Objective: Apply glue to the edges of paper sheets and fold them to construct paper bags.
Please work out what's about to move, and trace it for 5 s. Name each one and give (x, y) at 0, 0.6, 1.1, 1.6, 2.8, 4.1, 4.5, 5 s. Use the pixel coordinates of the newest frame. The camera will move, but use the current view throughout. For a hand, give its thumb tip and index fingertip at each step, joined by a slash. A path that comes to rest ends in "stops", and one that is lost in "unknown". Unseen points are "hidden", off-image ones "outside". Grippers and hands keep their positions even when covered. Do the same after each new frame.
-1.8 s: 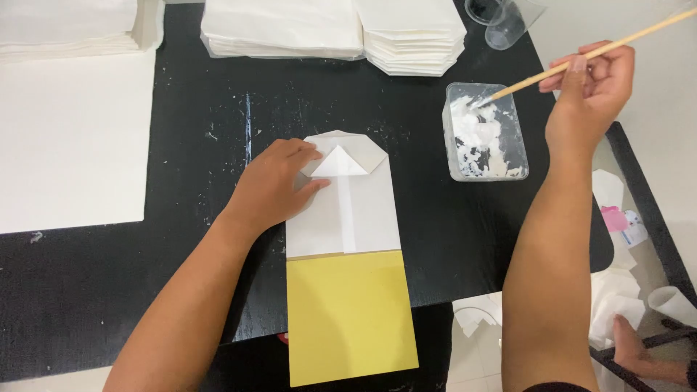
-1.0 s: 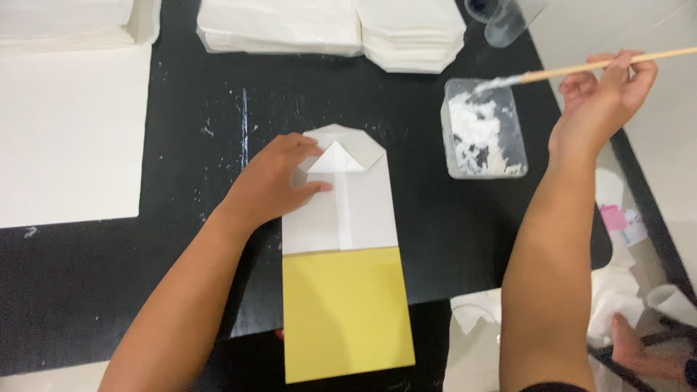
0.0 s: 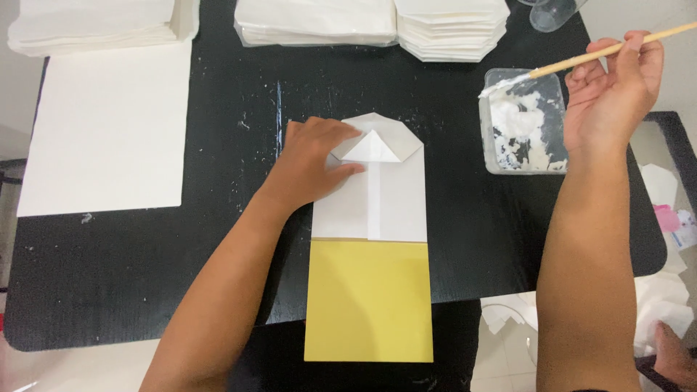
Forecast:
long wooden glue brush: (599, 54) (583, 52) (557, 65) (474, 101) (473, 107) (483, 107) (492, 108) (491, 112)
left hand: (358, 169)/(359, 136) (379, 174)/(382, 131) (389, 196)/(388, 165) (400, 227)/(387, 183) (403, 227)/(393, 188) (407, 231)/(394, 193) (403, 226)/(395, 210) (334, 156)/(378, 169)
right hand: (636, 35)/(627, 45) (615, 32)/(607, 45) (582, 43)/(575, 49) (457, 96)/(468, 96) (434, 112)/(445, 106) (437, 118)/(444, 113) (445, 121)/(452, 113) (461, 107)/(475, 104)

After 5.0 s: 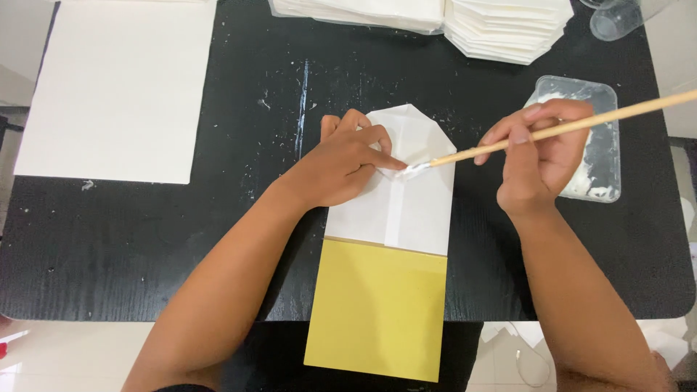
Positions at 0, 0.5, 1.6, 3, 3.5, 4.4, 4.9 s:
long wooden glue brush: (552, 132) (550, 129) (560, 121) (565, 110) (592, 106) (579, 102) outside
left hand: (361, 154)/(406, 174) (353, 156)/(398, 178) (364, 163)/(388, 181) (362, 165)/(390, 180) (362, 163)/(390, 179) (360, 164)/(390, 179) (381, 192)/(402, 172)
right hand: (517, 122)/(534, 120) (492, 131)/(505, 130) (522, 122)/(531, 117) (514, 128)/(513, 116) (536, 125)/(534, 99) (527, 117)/(525, 96) outside

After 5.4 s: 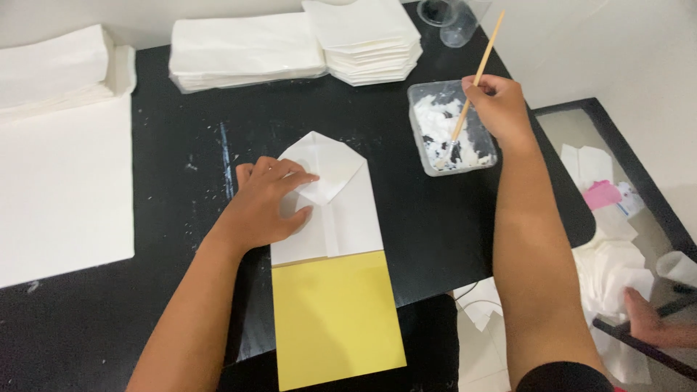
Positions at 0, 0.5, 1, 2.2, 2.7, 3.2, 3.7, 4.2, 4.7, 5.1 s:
left hand: (307, 211)/(317, 183) (301, 202)/(309, 172) (296, 189)/(299, 162) (284, 190)/(282, 188) (298, 187)/(292, 166) (308, 201)/(296, 169) (301, 200)/(294, 175) (304, 200)/(298, 177) (305, 196)/(299, 170) (310, 196)/(300, 166)
right hand: (466, 83)/(460, 86) (375, 148)/(368, 136) (339, 184)/(326, 154) (327, 180)/(316, 157) (321, 196)/(310, 168) (325, 184)/(320, 161) (326, 188)/(324, 170) (334, 181)/(326, 178) (330, 176)/(317, 166) (326, 183)/(310, 167)

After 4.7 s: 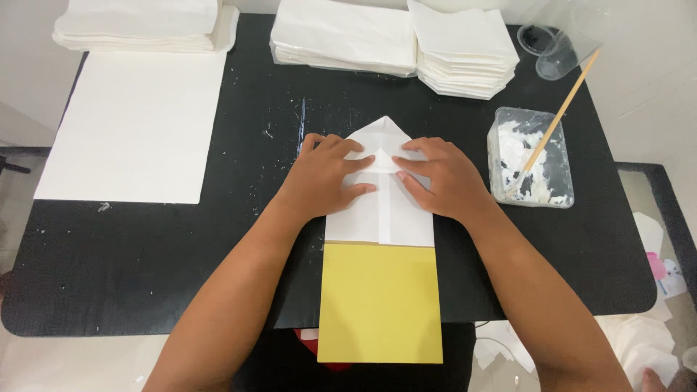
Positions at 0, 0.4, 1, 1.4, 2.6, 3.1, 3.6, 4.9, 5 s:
long wooden glue brush: (555, 123) (555, 123) (555, 123) (555, 123) (559, 124) (607, 116) (632, 114) (527, 124) (517, 130)
white paper bag with yellow card insert: (379, 217) (380, 217) (379, 218) (380, 218) (383, 217) (384, 217) (383, 217) (387, 231) (385, 229)
left hand: (372, 188)/(371, 161) (379, 189)/(373, 158) (361, 172)/(355, 164) (369, 187)/(367, 168) (372, 188)/(372, 170) (373, 189)/(372, 168) (366, 185)/(370, 168) (414, 206)/(402, 157) (414, 207)/(403, 156)
right hand: (402, 175)/(390, 162) (396, 180)/(383, 161) (389, 177)/(383, 155) (431, 163)/(424, 143) (558, 122)/(555, 115) (623, 106)/(610, 107) (645, 110)/(634, 102) (490, 121)/(506, 118) (472, 125)/(485, 126)

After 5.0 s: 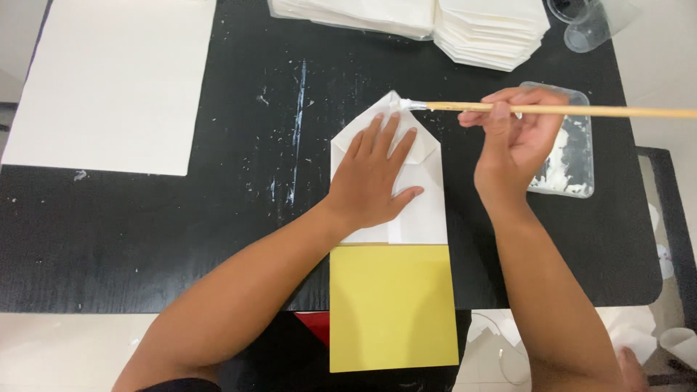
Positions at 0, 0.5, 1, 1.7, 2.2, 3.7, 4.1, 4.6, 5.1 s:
long wooden glue brush: (550, 110) (487, 119) (483, 115) (484, 114) (485, 120) (496, 105) (486, 109) (505, 113) (498, 116)
left hand: (421, 188)/(413, 133) (423, 189)/(409, 135) (422, 188)/(409, 136) (422, 189)/(408, 136) (422, 188)/(408, 136) (425, 191)/(402, 131) stops
right hand: (501, 101)/(515, 103) (438, 112)/(449, 114) (439, 109)/(449, 111) (438, 107)/(449, 108) (438, 111)/(453, 109) (457, 97)/(463, 99) (444, 99)/(452, 102) (457, 101)/(467, 102) (454, 105)/(460, 99)

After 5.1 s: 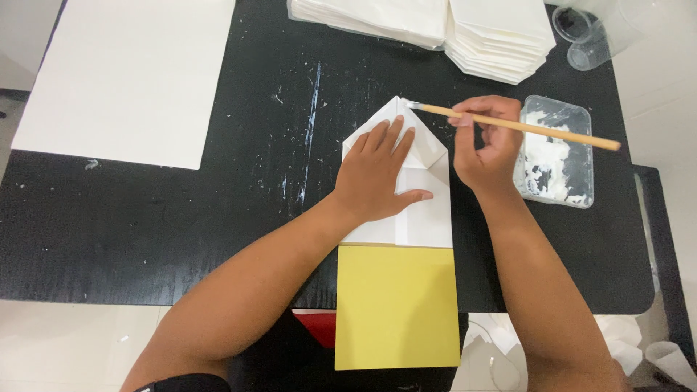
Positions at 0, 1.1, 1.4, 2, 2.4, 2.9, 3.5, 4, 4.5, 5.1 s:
long wooden glue brush: (512, 124) (547, 110) (554, 107) (546, 106) (504, 116) (531, 109) (553, 107) (594, 109) (642, 122) (598, 112)
left hand: (433, 195)/(409, 134) (434, 196)/(406, 132) (432, 195)/(406, 133) (430, 194)/(405, 137) (430, 191)/(405, 140) (433, 191)/(407, 137) (431, 191)/(407, 137) (429, 193)/(407, 131) (422, 189)/(415, 134) (416, 169)/(402, 150)
right hand: (467, 112)/(473, 107) (495, 102)/(507, 93) (499, 105)/(509, 94) (495, 105)/(501, 92) (462, 112)/(470, 100) (495, 96)/(501, 101) (508, 101)/(512, 99) (562, 97)/(568, 99) (621, 114)/(628, 117) (590, 103)/(577, 119)

